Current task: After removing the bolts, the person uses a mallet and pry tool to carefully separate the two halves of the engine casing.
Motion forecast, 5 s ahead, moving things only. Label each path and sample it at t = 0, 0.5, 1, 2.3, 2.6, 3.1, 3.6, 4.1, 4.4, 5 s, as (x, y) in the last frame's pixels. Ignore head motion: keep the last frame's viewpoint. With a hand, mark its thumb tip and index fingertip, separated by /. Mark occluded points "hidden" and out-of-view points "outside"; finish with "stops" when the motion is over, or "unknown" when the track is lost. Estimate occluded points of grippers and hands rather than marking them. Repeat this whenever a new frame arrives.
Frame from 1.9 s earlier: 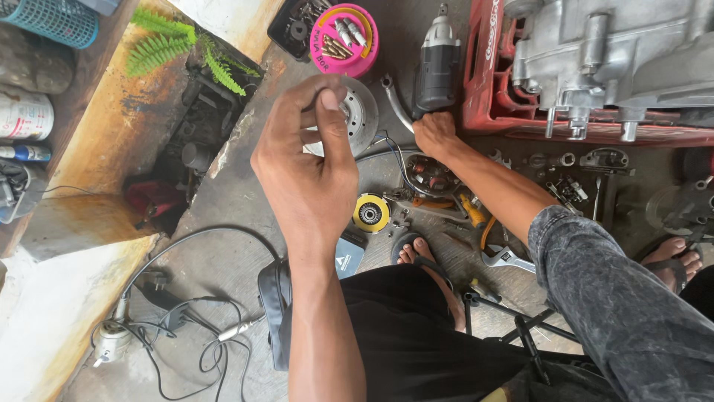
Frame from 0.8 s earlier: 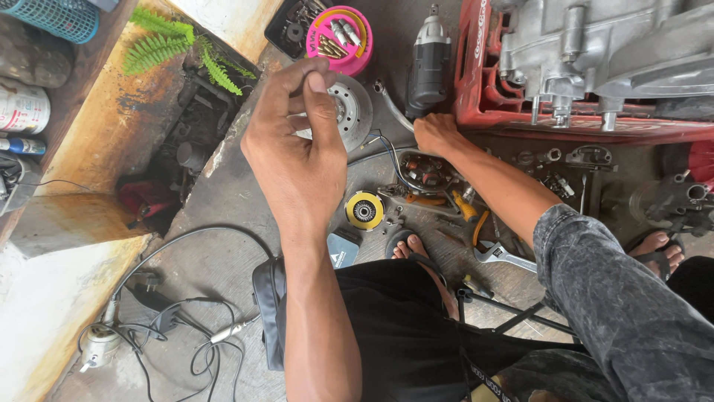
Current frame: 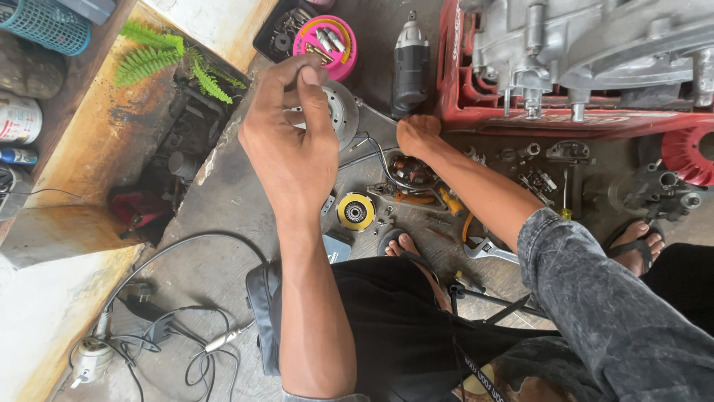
silver kick-start lever: (390, 119) (396, 120) hidden (648, 156) (646, 141) (659, 127) (665, 118) (667, 114) stops
left hand: (305, 73)/(320, 66) (303, 86)/(319, 75) (321, 87)/(336, 76) (578, 175)/(555, 149) (564, 149)/(549, 130) (568, 136)/(559, 119) (574, 133)/(559, 118) (577, 130)/(561, 114) (579, 128)/(570, 99) (571, 125)/(565, 100)
right hand: (409, 135)/(408, 140) (413, 134)/(412, 131) (419, 123)/(409, 115) outside outside outside outside outside outside outside

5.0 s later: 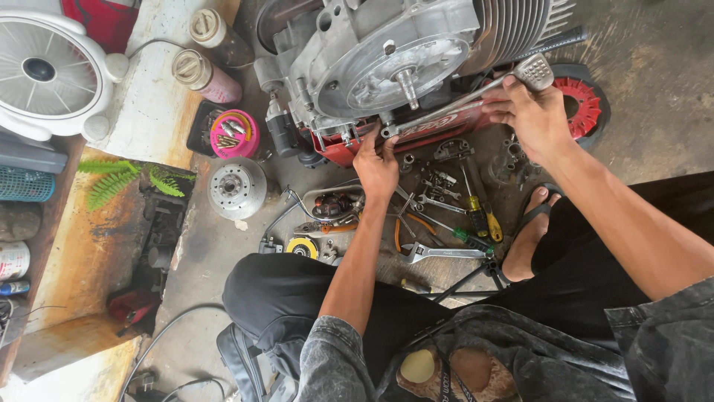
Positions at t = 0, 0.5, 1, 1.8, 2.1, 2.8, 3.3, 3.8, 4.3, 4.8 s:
silver kick-start lever: (466, 102) (466, 98) (466, 99) (457, 102) (453, 105) (441, 113) stops
left hand: (392, 136)/(379, 121) (392, 134)/(379, 122) (391, 138)/(381, 128) (390, 139)/(382, 126) (384, 141)/(381, 127) (385, 163)/(372, 137) (356, 188)/(357, 172) (348, 181)/(351, 168) stops
right hand: (503, 78)/(497, 89) (503, 75)/(494, 84) (505, 77)/(496, 91) (484, 109)/(479, 95) (495, 96)/(485, 101) (463, 140)/(455, 134) (438, 164)/(433, 166) (444, 173)/(441, 173) stops

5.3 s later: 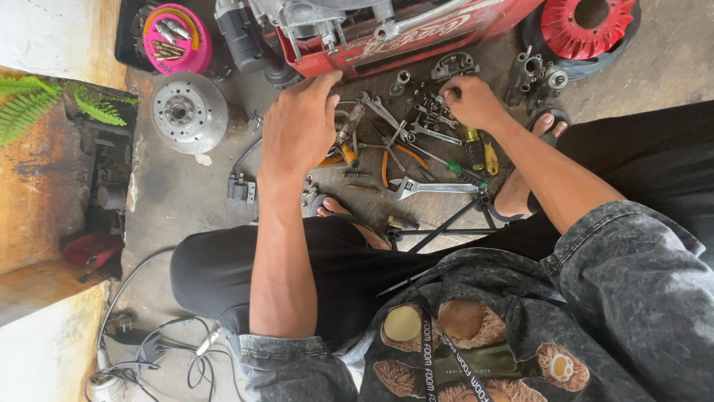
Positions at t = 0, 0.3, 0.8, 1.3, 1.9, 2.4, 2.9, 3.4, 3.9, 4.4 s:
right hand: (448, 93)/(441, 97) (463, 78)/(455, 80) (462, 83)/(454, 89) (463, 82)/(457, 87) (464, 84)/(457, 87) (459, 86)/(453, 91) (459, 89)/(452, 93) (459, 88)/(451, 93) (450, 91)/(442, 92) (462, 100)/(456, 98)

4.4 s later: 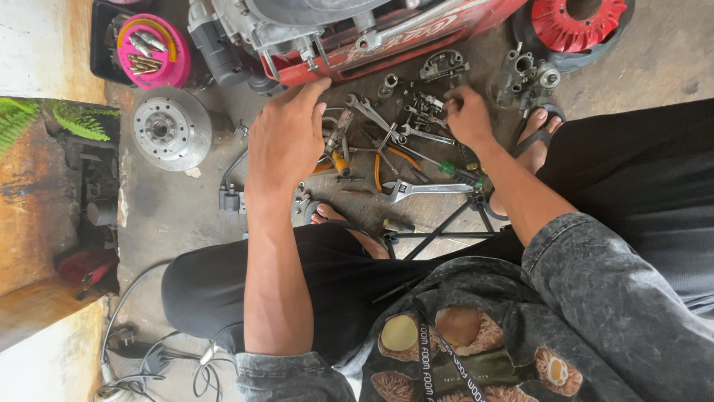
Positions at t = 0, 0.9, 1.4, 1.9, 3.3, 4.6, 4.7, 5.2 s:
left hand: (318, 108)/(326, 82) (319, 106)/(331, 84) (321, 105)/(332, 84) (321, 104)/(333, 83) (371, 56)/(359, 37) (371, 56)/(357, 23) stops
right hand: (452, 101)/(446, 99) (444, 124)/(443, 118) (446, 115)/(442, 90) (446, 115)/(440, 92) (458, 116)/(454, 112) stops

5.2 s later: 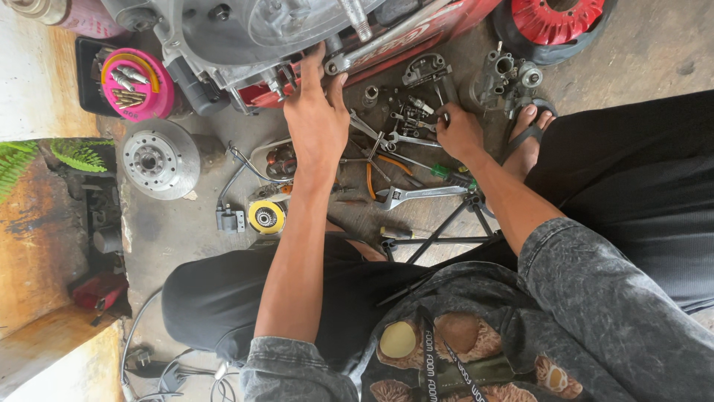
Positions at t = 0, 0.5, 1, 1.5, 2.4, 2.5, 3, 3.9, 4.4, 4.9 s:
small bolt with nut and washer: hidden hidden hidden (398, 127) (415, 163) (427, 160) (422, 154) (427, 163) (424, 162) (421, 163)
left hand: (341, 77)/(322, 49) (340, 78)/(324, 51) (343, 79)/(323, 52) (345, 125)/(339, 108) (414, 175)/(421, 160) (413, 176)/(420, 164) (406, 171)/(409, 158) (412, 178)/(419, 165) (402, 177)/(414, 163) (399, 174)/(408, 161)
right hand: (441, 120)/(437, 117) (414, 119)/(409, 111) (410, 117)/(414, 110) (398, 129)/(398, 120) (424, 163)/(412, 156) (424, 167)/(412, 140) (429, 168)/(422, 143) (432, 175)/(427, 157) stops

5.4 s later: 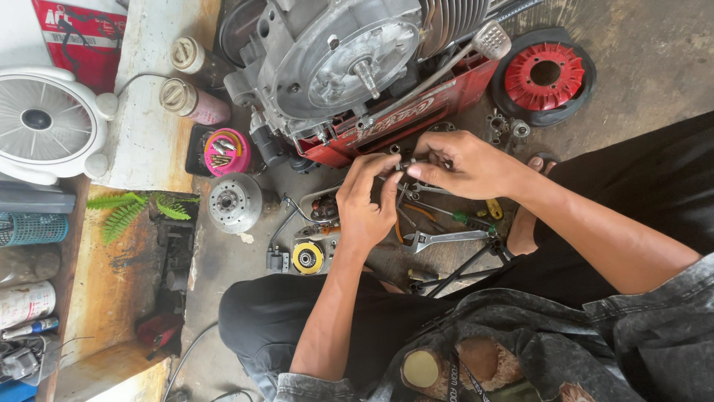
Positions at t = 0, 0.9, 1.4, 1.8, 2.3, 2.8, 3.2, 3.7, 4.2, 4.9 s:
left hand: (397, 169)/(397, 152) (387, 175)/(389, 161) (392, 173)/(396, 163) stops
right hand: (415, 170)/(414, 167) (411, 168)/(407, 171) (414, 162)/(412, 169) (420, 184)/(401, 146) (419, 186)/(397, 154) (418, 184)/(400, 157) (411, 162)/(400, 168) (410, 161)/(405, 180) (413, 160)/(408, 173) (411, 170)/(403, 172)

